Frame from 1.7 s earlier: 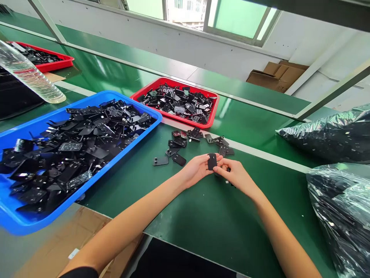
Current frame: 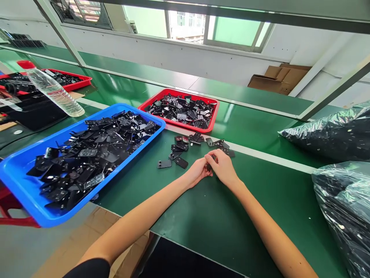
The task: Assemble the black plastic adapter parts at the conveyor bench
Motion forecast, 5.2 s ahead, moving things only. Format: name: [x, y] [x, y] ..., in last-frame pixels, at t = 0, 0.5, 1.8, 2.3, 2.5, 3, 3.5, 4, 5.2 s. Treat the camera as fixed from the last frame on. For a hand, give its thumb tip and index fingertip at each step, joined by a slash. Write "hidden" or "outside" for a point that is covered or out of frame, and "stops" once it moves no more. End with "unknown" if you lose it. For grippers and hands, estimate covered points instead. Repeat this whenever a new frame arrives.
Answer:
black plastic adapter plate: [209, 166] [216, 163] [212, 164] [211, 165] [211, 165] [212, 165] [207, 167] [212, 163] [214, 163]
left hand: [213, 160]/[215, 164] [214, 160]/[217, 162] [211, 157]/[211, 156] [211, 157]/[211, 156] [211, 157]/[212, 157] [212, 157]/[213, 158] [210, 156]/[208, 160] [210, 155]/[210, 156] [211, 157]/[210, 160]
right hand: [206, 156]/[206, 157] [214, 154]/[214, 154] [211, 164]/[212, 161] [209, 164]/[211, 162] [210, 163]/[211, 161] [211, 163]/[212, 161] [207, 165]/[209, 164] [212, 161]/[210, 159] [214, 161]/[212, 160]

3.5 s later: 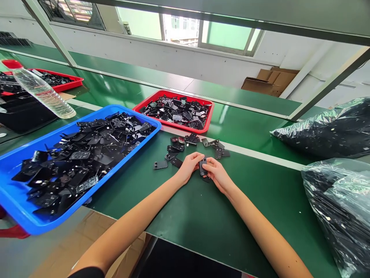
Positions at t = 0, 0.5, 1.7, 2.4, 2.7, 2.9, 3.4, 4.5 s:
black plastic adapter plate: [203, 167] [207, 163] [210, 163] [211, 161] [211, 162] [212, 162] [215, 164] [208, 161]
left hand: [206, 156]/[204, 160] [206, 156]/[205, 156] [206, 157]/[205, 160] [208, 158]/[207, 160] [207, 157]/[206, 159] [209, 160]/[207, 159] [212, 162]/[215, 159] [205, 154]/[207, 153]
right hand: [203, 165]/[204, 164] [207, 161]/[206, 159] [209, 161]/[208, 160] [212, 159]/[210, 158] [214, 158]/[211, 160] [214, 160]/[212, 159] [217, 158]/[215, 156] [209, 163]/[210, 162]

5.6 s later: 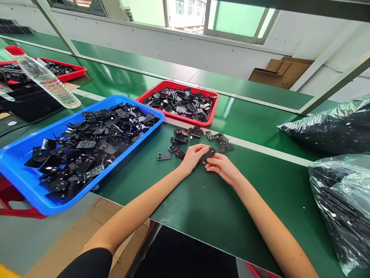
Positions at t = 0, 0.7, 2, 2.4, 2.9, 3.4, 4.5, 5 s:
left hand: [210, 148]/[212, 149] [211, 149]/[212, 151] [209, 153]/[213, 149] [211, 151]/[212, 149] [213, 152]/[215, 150] [215, 154]/[216, 153] [211, 152]/[212, 150] [213, 155]/[213, 153]
right hand: [206, 160]/[205, 159] [208, 163]/[209, 162] [210, 165]/[207, 148] [212, 161]/[208, 146] [215, 154]/[213, 151] [218, 151]/[216, 154] [209, 164]/[206, 149] [206, 163]/[203, 150]

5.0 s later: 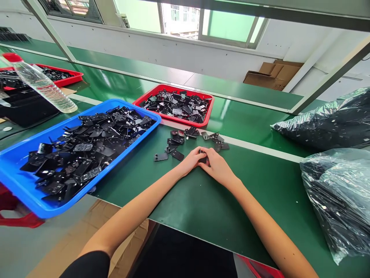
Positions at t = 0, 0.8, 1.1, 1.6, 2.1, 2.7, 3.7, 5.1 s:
right hand: [202, 163]/[199, 150] [214, 151]/[210, 151] [212, 154]/[207, 154] [210, 155]/[206, 154] [208, 156]/[205, 155] [226, 148]/[222, 148] [220, 152]/[216, 152] [205, 162]/[206, 149]

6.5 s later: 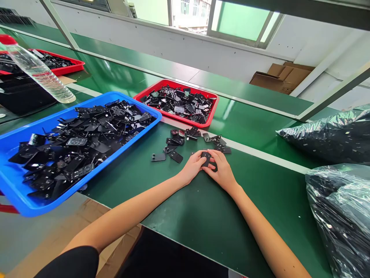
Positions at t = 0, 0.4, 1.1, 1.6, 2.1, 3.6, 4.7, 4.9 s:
right hand: [204, 167]/[206, 150] [204, 167]/[205, 150] [204, 167]/[206, 150] [204, 166]/[206, 150] [205, 166]/[207, 150] [206, 168]/[205, 150] [209, 165]/[214, 154] [211, 166]/[215, 151]

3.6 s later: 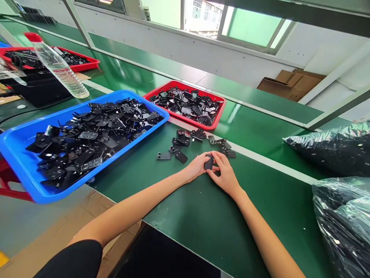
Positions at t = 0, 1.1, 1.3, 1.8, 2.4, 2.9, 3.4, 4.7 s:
black plastic adapter plate: [209, 162] [214, 161] [207, 159] [206, 161] [203, 166] [198, 166] hidden [152, 139]
black plastic adapter plate: hidden [222, 166] [219, 160] [226, 158] [223, 169] [212, 181] stops
left hand: [211, 159]/[217, 151] [218, 163]/[219, 157] [216, 162]/[216, 158] [206, 160]/[213, 154] [205, 152]/[217, 157] [201, 154]/[209, 157] unknown
right hand: [210, 170]/[210, 152] [213, 167]/[219, 156] [215, 168]/[220, 153] [222, 166]/[229, 151] [216, 169]/[218, 161] [213, 174]/[216, 159] [213, 172]/[215, 156] [213, 170]/[213, 159]

